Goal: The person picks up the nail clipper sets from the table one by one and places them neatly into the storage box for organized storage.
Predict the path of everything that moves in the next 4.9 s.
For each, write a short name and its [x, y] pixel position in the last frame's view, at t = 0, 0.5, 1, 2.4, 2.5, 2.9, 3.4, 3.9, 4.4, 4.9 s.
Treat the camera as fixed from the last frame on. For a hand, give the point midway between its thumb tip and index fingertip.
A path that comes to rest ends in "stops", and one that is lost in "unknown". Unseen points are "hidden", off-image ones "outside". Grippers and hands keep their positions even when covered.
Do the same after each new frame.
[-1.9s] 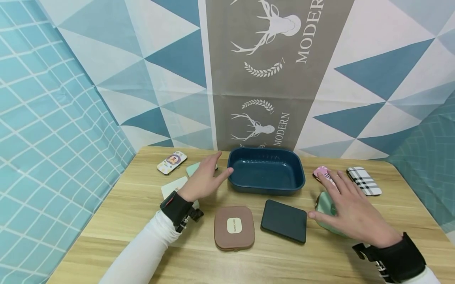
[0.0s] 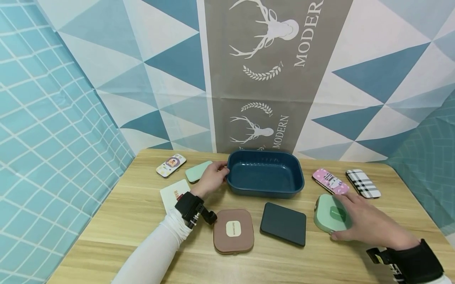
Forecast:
mint green square nail clipper case: [332, 214] [332, 214] [332, 214] [333, 205] [333, 203] [329, 197] [321, 187] [308, 178] [295, 172] [287, 169]
right hand: [329, 218] [328, 219] [328, 219] [331, 209] [330, 207] [325, 199] [317, 189] [304, 180] [290, 174] [282, 170]

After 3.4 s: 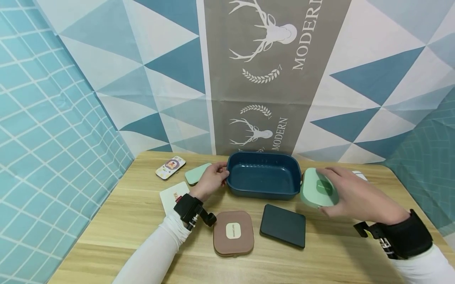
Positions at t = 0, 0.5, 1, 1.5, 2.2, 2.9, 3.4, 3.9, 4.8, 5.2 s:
mint green square nail clipper case: [320, 189] [307, 179] [294, 174] [286, 170] [278, 171] [278, 174] stops
right hand: [316, 190] [303, 181] [289, 175] [281, 172] [274, 171] [273, 174] [272, 176] stops

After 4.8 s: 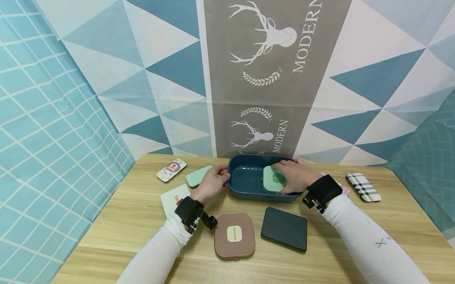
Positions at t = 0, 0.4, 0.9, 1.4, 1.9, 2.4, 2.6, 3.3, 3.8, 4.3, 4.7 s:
right hand: [272, 181] [272, 181] [273, 181] [273, 181] [273, 181] [273, 179] [272, 179] [274, 186] [272, 199] [274, 215] [273, 223]

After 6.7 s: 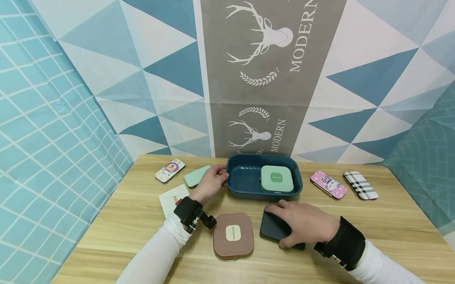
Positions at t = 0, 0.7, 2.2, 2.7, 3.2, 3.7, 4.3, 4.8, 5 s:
dark teal rectangular nail clipper case: [283, 227] [283, 227] [263, 176] [256, 170] [253, 167] [249, 167] [246, 169] stops
right hand: [268, 230] [268, 231] [250, 168] [242, 160] [240, 156] [238, 155] [236, 158] stops

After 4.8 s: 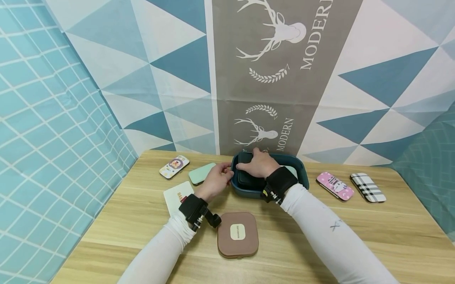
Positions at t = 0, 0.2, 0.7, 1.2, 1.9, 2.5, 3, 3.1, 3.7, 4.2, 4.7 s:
right hand: [242, 157] [242, 159] [240, 163] [239, 167] [238, 169] [239, 171] [239, 171] [239, 172] stops

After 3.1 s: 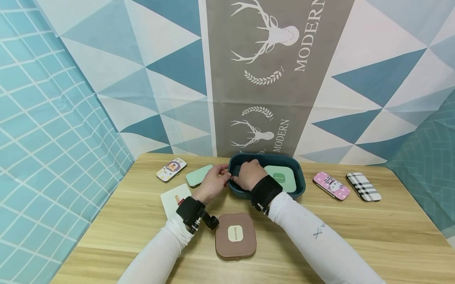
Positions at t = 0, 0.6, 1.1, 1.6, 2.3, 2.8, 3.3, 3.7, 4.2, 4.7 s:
right hand: [236, 173] [236, 177] [237, 177] [237, 176] [238, 174] [239, 175] [239, 183] [237, 195] [235, 213] [233, 229]

